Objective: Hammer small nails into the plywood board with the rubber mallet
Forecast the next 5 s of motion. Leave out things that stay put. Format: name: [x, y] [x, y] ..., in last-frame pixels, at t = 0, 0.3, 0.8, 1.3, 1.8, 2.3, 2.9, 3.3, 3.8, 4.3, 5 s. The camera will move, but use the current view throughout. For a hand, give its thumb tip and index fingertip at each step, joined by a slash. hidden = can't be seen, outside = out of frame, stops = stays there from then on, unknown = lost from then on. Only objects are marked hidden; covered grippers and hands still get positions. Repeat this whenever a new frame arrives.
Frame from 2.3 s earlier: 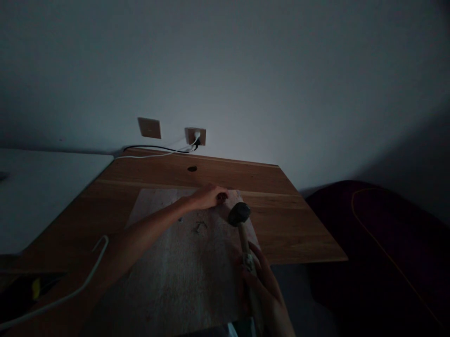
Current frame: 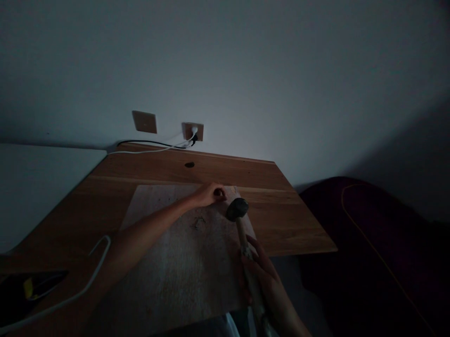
black rubber mallet with wooden handle: [243, 235] [246, 233] [248, 212] [244, 213] [245, 211] [246, 210] [244, 209] [244, 209] [241, 213] [250, 225] [250, 226]
left hand: [227, 199]/[224, 198] [226, 200]/[225, 196] [224, 199]/[224, 197] [223, 204]/[224, 194] [223, 203]/[226, 193] [222, 199]/[225, 199] [223, 199]/[224, 198] [221, 201]/[223, 199] [223, 204]/[226, 192] [200, 222]/[202, 221] [213, 195]/[216, 197]
right hand: [243, 253]/[242, 237] [242, 246]/[242, 229] [242, 213]/[242, 206] [239, 214]/[239, 206] [239, 212]/[239, 205] [240, 211]/[241, 203] [239, 210]/[239, 202] [238, 210]/[238, 202] [238, 214]/[235, 206] [249, 230]/[245, 219] [249, 230]/[245, 218]

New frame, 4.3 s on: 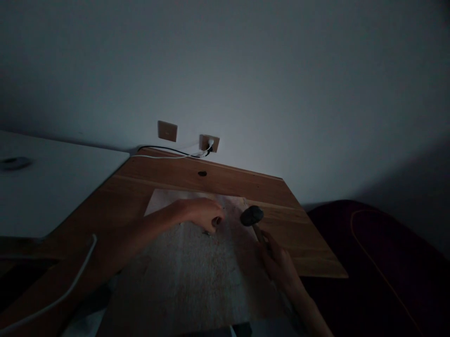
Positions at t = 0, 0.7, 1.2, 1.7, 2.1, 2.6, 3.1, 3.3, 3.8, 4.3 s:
black rubber mallet with wooden handle: [260, 239] [260, 240] [260, 240] [261, 240] [261, 241] [261, 240] [260, 240] [260, 240] [247, 225] [245, 226]
left hand: [212, 230]/[215, 229] [225, 205]/[227, 207] [223, 205]/[225, 207] [224, 208]/[227, 206] [226, 209]/[224, 207] [225, 208]/[225, 207] [225, 208]/[225, 208] [227, 210]/[225, 207] [221, 211]/[228, 200] [218, 199]/[223, 196]

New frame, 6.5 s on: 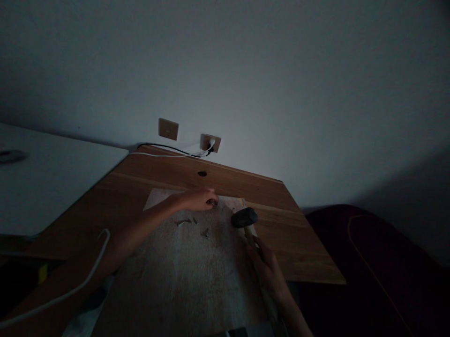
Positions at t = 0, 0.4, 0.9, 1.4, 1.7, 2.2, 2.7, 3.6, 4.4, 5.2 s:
black rubber mallet with wooden handle: [251, 242] [251, 242] [251, 242] [252, 242] [252, 242] [251, 242] [252, 242] [250, 241] [231, 224] [242, 243]
left hand: [209, 204]/[215, 206] [214, 204]/[216, 205] [212, 207]/[215, 210] [212, 207]/[215, 211] [214, 208]/[215, 209] [215, 211]/[218, 208] [212, 207]/[216, 210] [215, 209]/[214, 208] [210, 212]/[218, 199] [203, 231]/[205, 233]
right hand: [248, 244]/[244, 237] [248, 243]/[245, 236] [247, 243]/[245, 237] [248, 244]/[245, 237] [249, 244]/[245, 237] [248, 243]/[246, 237] [248, 243]/[243, 236] [246, 241]/[242, 235] [225, 224]/[223, 220] [240, 243]/[237, 236]

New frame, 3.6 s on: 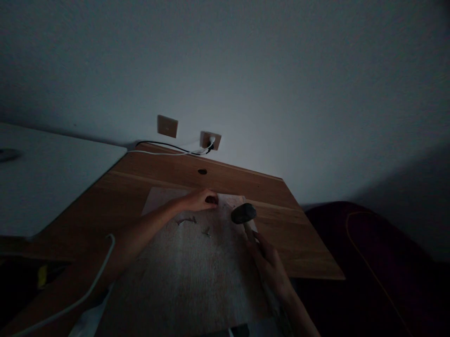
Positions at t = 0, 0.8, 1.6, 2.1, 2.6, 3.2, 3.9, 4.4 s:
black rubber mallet with wooden handle: [251, 239] [232, 223] [244, 242] [243, 240] [244, 241] [244, 241] [230, 221] [223, 222]
left hand: [216, 207]/[215, 207] [211, 210]/[218, 197] [204, 230]/[206, 231] [210, 205]/[209, 203] [206, 204]/[206, 203] [206, 206]/[208, 204] [202, 204]/[212, 196] [202, 204]/[211, 195]
right hand: [248, 239]/[243, 233] [226, 222]/[224, 218] [242, 241]/[238, 234] [243, 240]/[238, 234] [242, 240]/[239, 233] [242, 240]/[238, 234] [223, 220]/[220, 214] [217, 223]/[215, 216]

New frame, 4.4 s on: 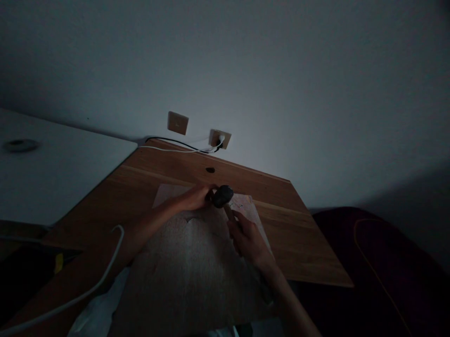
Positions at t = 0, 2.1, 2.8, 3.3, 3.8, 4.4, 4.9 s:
black rubber mallet with wooden handle: [233, 222] [246, 239] stops
small metal nail: hidden [212, 205] [211, 190] [212, 193] stops
left hand: [210, 202]/[220, 194] [203, 214]/[210, 212] [207, 196]/[212, 190] [206, 203]/[213, 196] stops
right hand: [227, 222]/[224, 215] [244, 242]/[239, 234] stops

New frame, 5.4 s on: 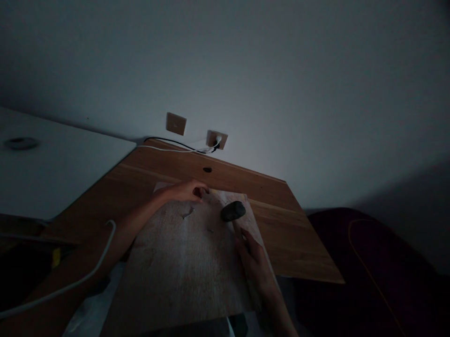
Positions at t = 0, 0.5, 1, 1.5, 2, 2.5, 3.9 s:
black rubber mallet with wooden handle: [231, 227] [222, 218] [218, 220] [227, 228] [228, 234] stops
left hand: [202, 203]/[207, 196] [199, 201]/[207, 195] [200, 201]/[208, 193] [199, 202]/[210, 191] [186, 213]/[196, 208] [191, 214]/[199, 210] [192, 201]/[197, 201]

